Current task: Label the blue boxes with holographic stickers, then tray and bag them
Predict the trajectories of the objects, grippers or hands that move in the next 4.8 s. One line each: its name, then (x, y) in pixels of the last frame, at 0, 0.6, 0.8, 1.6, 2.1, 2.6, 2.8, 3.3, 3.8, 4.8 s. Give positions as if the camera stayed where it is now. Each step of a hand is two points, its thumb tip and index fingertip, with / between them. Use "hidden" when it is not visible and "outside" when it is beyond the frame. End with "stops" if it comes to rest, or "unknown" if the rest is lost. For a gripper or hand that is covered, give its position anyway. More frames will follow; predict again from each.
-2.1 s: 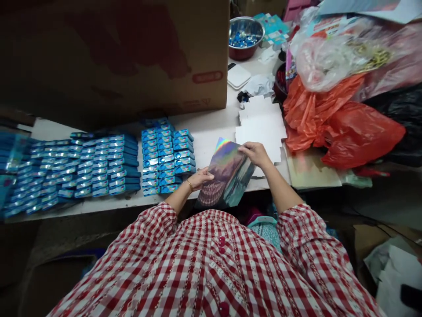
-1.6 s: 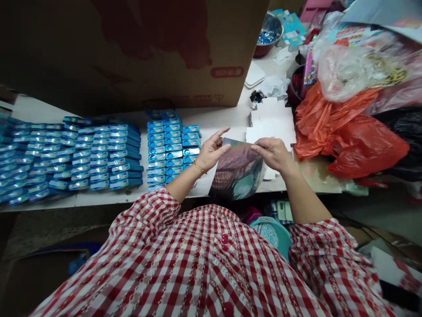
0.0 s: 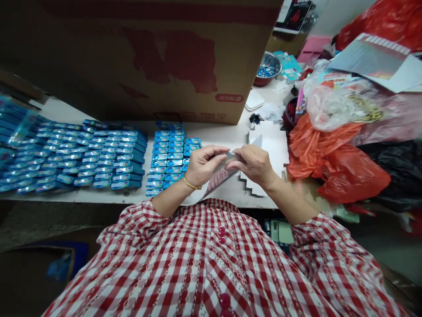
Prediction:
stack of holographic sticker sheets: (226, 173) (239, 174) (241, 177) (244, 179) (255, 180) (250, 167) (249, 171) (254, 176) (259, 176) (265, 174)
left hand: (227, 156)/(230, 151) (235, 161)/(235, 160) (238, 160)/(235, 163) (231, 158)/(229, 160) (255, 164)/(250, 160) (254, 163)/(241, 163) (250, 164)/(238, 165) (267, 168)/(253, 166) (267, 167)/(253, 168) (276, 165)/(264, 165)
right hand: (227, 166)/(232, 155) (237, 168)/(242, 164) (238, 170)/(245, 165) (252, 172)/(265, 164) (250, 173)/(257, 167) (263, 171)/(272, 158) (261, 170)/(273, 163) (267, 174)/(269, 164) (276, 173)/(283, 162) (286, 167)/(284, 160)

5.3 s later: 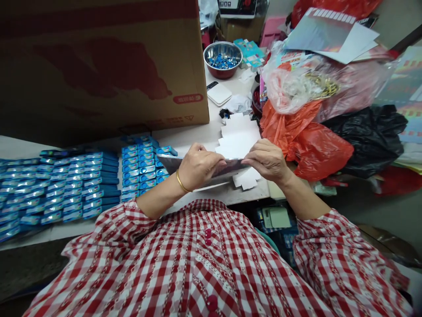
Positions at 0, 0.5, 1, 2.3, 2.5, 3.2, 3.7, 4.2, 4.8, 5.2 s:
stack of holographic sticker sheets: (216, 170) (249, 163) (244, 161) (247, 164) stops
single holographic sticker sheet: hidden hidden hidden (201, 167) (188, 172) (186, 174) (176, 159) (162, 186) (162, 175) (162, 175)
small holographic sticker: hidden hidden hidden hidden hidden hidden hidden (139, 170) (116, 180) (127, 181)
left hand: (227, 165)/(221, 165) (237, 142)/(233, 128) (201, 159)/(194, 144) (164, 163)/(168, 163) (167, 164)/(172, 165) (167, 168)/(170, 165) (144, 163)/(148, 165) (145, 168)/(145, 170) (105, 179)/(116, 177) (120, 181)/(120, 177)
right hand: (242, 163)/(246, 166) (261, 149)/(267, 152) (245, 140)/(244, 143) (226, 144)/(227, 144) (203, 156)/(201, 149) (177, 163)/(189, 160) (148, 165)/(144, 163) (139, 170)/(141, 172) (115, 177)/(125, 177) (130, 178)/(133, 180)

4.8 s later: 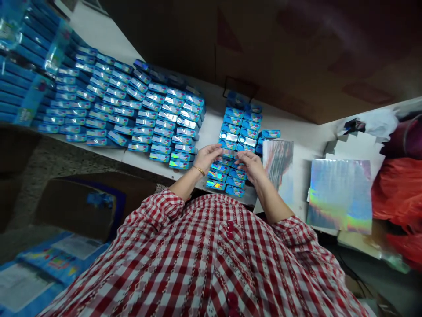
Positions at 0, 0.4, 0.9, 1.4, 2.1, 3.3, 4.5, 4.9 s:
small holographic sticker: (228, 153) (219, 151) (223, 152) hidden hidden hidden hidden hidden
small holographic sticker: hidden hidden hidden hidden (281, 149) (224, 143) hidden hidden
left hand: (222, 147)/(221, 145) (213, 147)/(211, 141) (211, 151)/(212, 146) (253, 146)/(253, 140) (262, 143)/(263, 141) (218, 142)/(216, 137) (266, 143)/(266, 144) (266, 143)/(266, 144)
right hand: (237, 153)/(238, 154) (227, 151)/(226, 154) (231, 153)/(229, 147) (274, 145)/(269, 137) (289, 152)/(285, 153) (231, 144)/(231, 145) (285, 151)/(281, 152) (273, 145)/(269, 142)

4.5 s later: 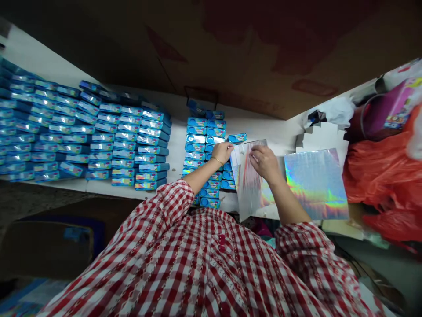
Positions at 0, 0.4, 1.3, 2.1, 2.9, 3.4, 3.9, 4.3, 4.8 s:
small holographic sticker: hidden hidden (245, 154) (194, 154) (194, 154) hidden hidden hidden hidden
small holographic sticker: hidden hidden hidden hidden hidden hidden hidden (248, 151) (192, 140)
left hand: (233, 147)/(234, 148) (232, 148)/(234, 148) (231, 149)/(234, 149) (189, 150)/(187, 144) (181, 143)/(180, 140) (245, 151)/(241, 145) (245, 148)/(243, 149) (237, 141)/(241, 142) (185, 138)/(182, 132)
right hand: (250, 154)/(248, 155) (240, 148)/(237, 146) (248, 157)/(246, 158) (204, 152)/(205, 156) (200, 151)/(198, 146) (257, 148)/(251, 143) (253, 154)/(250, 153) (260, 151)/(260, 154) (200, 139)/(200, 141)

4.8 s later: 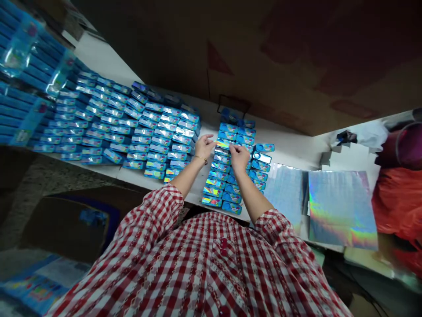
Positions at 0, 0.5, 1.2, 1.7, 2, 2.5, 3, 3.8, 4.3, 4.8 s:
small holographic sticker: hidden hidden hidden hidden hidden hidden hidden (313, 178) (249, 153) (223, 134)
left hand: (217, 142)/(214, 136) (215, 141)/(214, 136) (269, 159)/(269, 156) (284, 174)/(284, 169) (291, 170)/(285, 171) (290, 168)/(284, 170) (292, 170)/(288, 173) (282, 160)/(279, 159) (244, 152)/(241, 146) (214, 132)/(213, 126)
right hand: (232, 144)/(230, 147) (230, 142)/(230, 141) (288, 168)/(282, 162) (285, 169)/(283, 171) (297, 173)/(292, 169) (309, 180)/(303, 178) (298, 175)/(293, 171) (321, 181)/(318, 183) (260, 154)/(260, 156) (229, 133)/(229, 137)

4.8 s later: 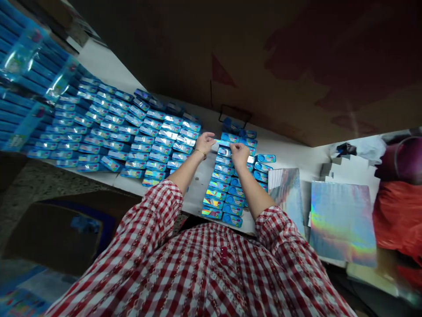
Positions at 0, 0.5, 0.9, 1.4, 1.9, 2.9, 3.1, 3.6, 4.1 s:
small holographic sticker: hidden hidden hidden hidden hidden (282, 167) (250, 159) (225, 135) (229, 136)
left hand: (216, 141)/(215, 135) (218, 143)/(217, 139) (247, 146)/(249, 145) (284, 170)/(279, 173) (287, 174)/(285, 176) (270, 160)/(270, 158) (243, 156)/(241, 148) (219, 133)/(216, 126) (220, 136)/(219, 131)
right hand: (231, 143)/(230, 147) (233, 146)/(232, 144) (267, 161)/(262, 154) (289, 172)/(282, 167) (293, 179)/(289, 171) (291, 168)/(289, 171) (261, 157)/(261, 161) (233, 136)/(232, 139) (236, 140)/(235, 136)

